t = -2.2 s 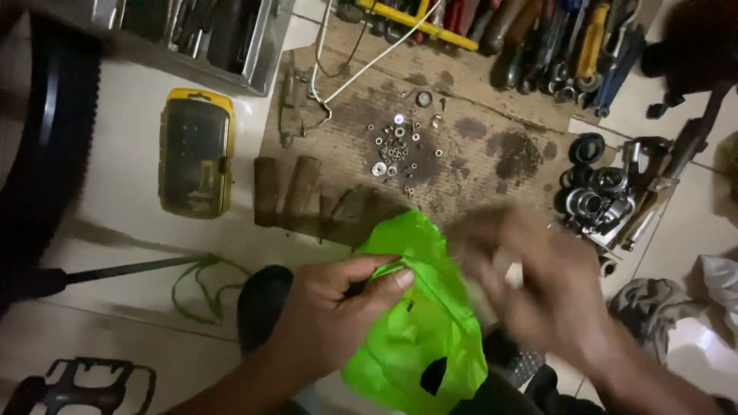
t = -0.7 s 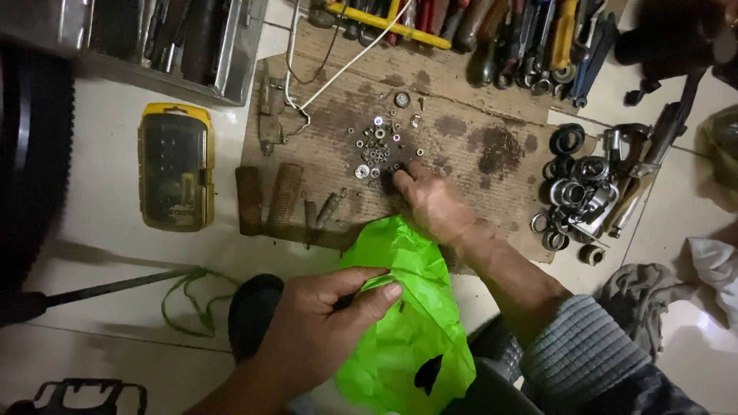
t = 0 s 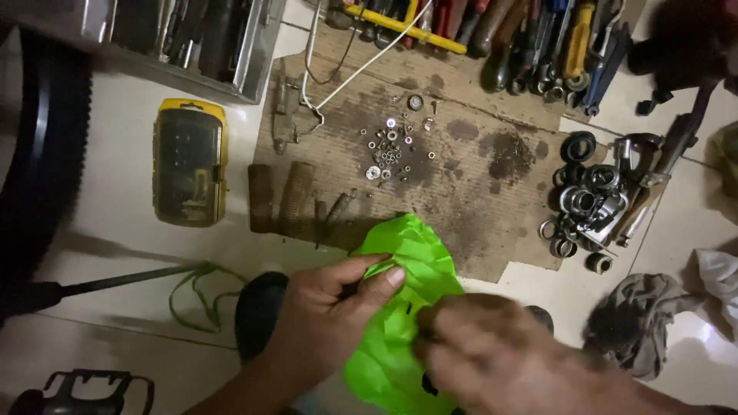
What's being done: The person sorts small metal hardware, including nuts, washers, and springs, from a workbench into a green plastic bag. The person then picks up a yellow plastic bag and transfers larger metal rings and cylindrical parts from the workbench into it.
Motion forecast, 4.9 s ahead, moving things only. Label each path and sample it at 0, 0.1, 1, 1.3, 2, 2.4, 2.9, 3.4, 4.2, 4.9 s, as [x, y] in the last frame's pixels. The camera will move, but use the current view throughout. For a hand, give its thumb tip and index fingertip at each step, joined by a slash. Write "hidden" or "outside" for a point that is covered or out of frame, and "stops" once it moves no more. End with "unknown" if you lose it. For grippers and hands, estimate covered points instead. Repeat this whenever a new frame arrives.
green plastic bag: [404, 302] [406, 302] [420, 318] [419, 322] [407, 331] [404, 320] [402, 307] [407, 308] [390, 311] [394, 315]
yellow plastic bag: hidden hidden [735, 341] outside outside [598, 409] hidden hidden hidden hidden
left hand: [392, 285]/[397, 276] [395, 290]/[399, 278] [395, 305]/[396, 286] [368, 315]/[368, 296] [384, 306]/[385, 295] [391, 313]/[397, 304] [388, 315]/[396, 301] [388, 315]/[395, 306] [368, 292]/[379, 283] [386, 310]/[391, 301]
right hand: [446, 371]/[420, 346] [421, 344]/[412, 349] [631, 216]/[687, 168] [724, 328]/outside [666, 400]/[643, 374] [463, 192]/[458, 165] [452, 122]/[449, 116] [429, 111]/[429, 82] [435, 358]/[402, 355] [355, 193]/[362, 131]

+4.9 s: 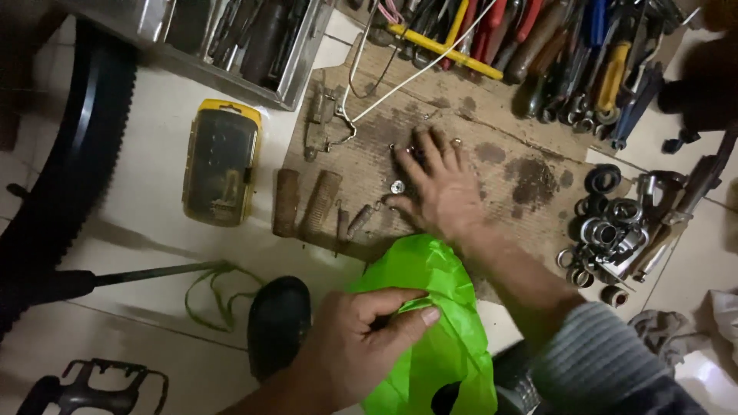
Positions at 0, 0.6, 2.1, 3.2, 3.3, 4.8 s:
green plastic bag: [432, 329] [430, 325] [428, 322] [427, 320] stops
small nuts and washers: [415, 159] [415, 172] [424, 180] [416, 173] [416, 172] [410, 172]
right hand: [385, 205]/[396, 146] [424, 187]/[410, 171] [474, 246]/[472, 250] [442, 192]/[430, 167] [439, 193]/[431, 171] [408, 189]/[446, 162]

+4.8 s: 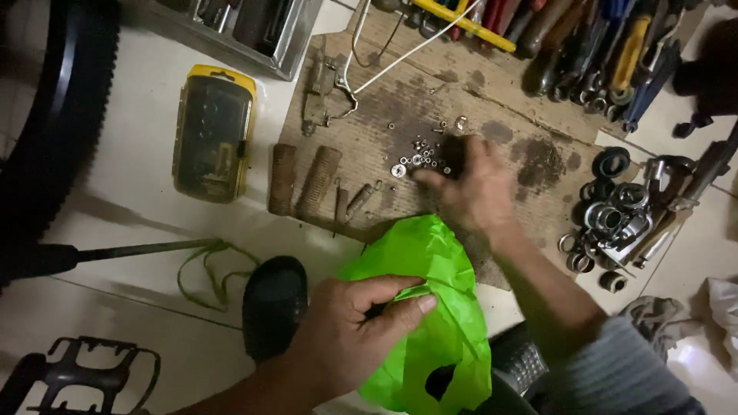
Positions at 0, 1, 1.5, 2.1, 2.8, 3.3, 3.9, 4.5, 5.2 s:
right hand: [414, 174]/[456, 146] [464, 187]/[461, 174] [436, 382]/[418, 360] [443, 190]/[445, 154] [433, 179]/[418, 151] [463, 163]/[467, 163] [466, 310]/[452, 300] [431, 180]/[425, 163] [463, 180]/[463, 156]

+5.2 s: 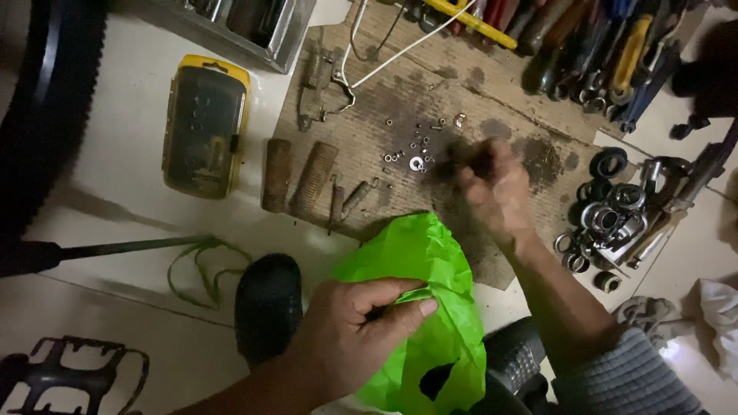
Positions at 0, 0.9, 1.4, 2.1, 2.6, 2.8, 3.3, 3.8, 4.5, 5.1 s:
right hand: [465, 178]/[465, 153] [421, 178]/[423, 157] [438, 192]/[425, 163] [433, 395]/[413, 376] [428, 181]/[432, 163] [428, 178]/[422, 162] [427, 162]/[424, 150] [439, 182]/[437, 172] [479, 162]/[484, 143] [457, 139]/[455, 117]

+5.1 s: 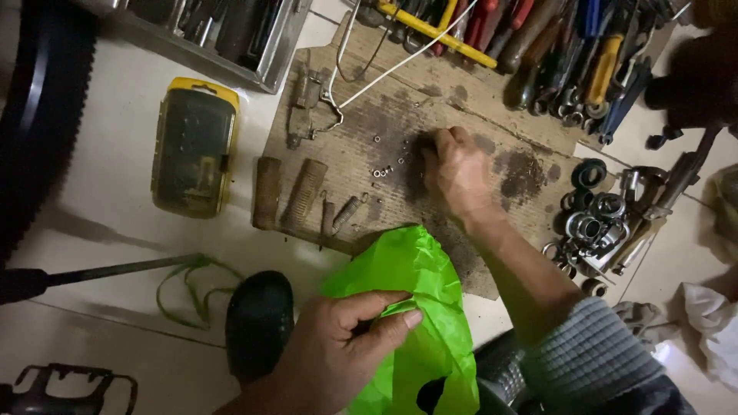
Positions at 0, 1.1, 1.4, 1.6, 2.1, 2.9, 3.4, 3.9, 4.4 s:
green plastic bag: [413, 323] [403, 322] [389, 316] [396, 323] [391, 321] [398, 321] stops
left hand: [408, 326]/[416, 315] [400, 315]/[404, 308] [398, 313]/[403, 307] [399, 320]/[405, 311] [397, 321]/[407, 311] [397, 319]/[406, 307] [400, 320]/[405, 311] [399, 321]/[404, 313] [395, 314]/[402, 308]
right hand: [435, 149]/[432, 128] [474, 245]/[461, 233] [461, 381]/[440, 381] [421, 218]/[425, 194] [370, 187]/[357, 162] [391, 200]/[366, 179] [383, 194]/[372, 178] [389, 192]/[375, 178] [458, 271]/[466, 262]

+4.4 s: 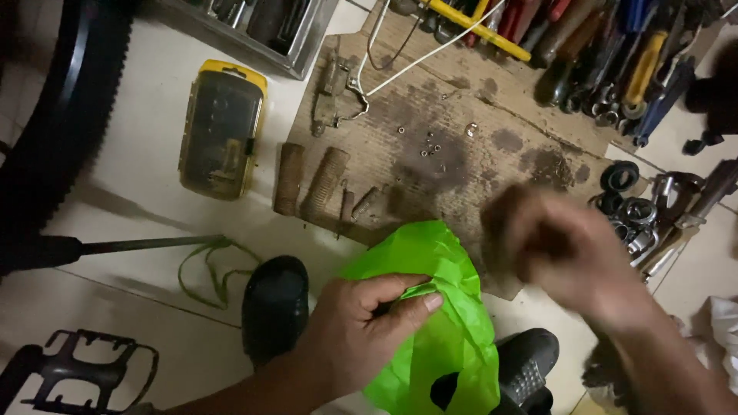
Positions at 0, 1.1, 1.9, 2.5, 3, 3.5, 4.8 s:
left hand: [429, 309]/[435, 304] [434, 316]/[439, 312] [433, 318]/[438, 309] [429, 313]/[436, 307] [431, 314]/[435, 305] [434, 316]/[441, 308] [436, 322]/[441, 318]
right hand: [498, 272]/[509, 263] [417, 172]/[420, 153] [449, 155]/[442, 146] [493, 309]/[493, 308] [471, 206]/[468, 201] [445, 164]/[446, 150] [422, 133]/[415, 123]

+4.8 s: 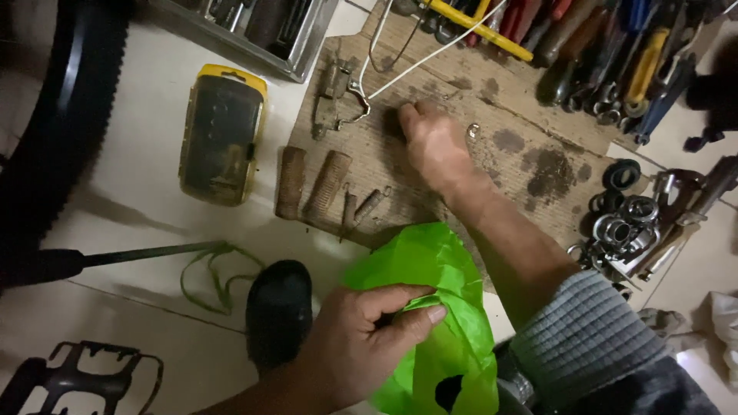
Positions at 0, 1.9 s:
small gray spring: [369, 205] [352, 216]
thin rusty spring: [349, 210] [344, 226]
left hand: [433, 321]/[438, 317] [436, 343]/[442, 324]
right hand: [416, 130]/[408, 121] [384, 219]/[365, 201]

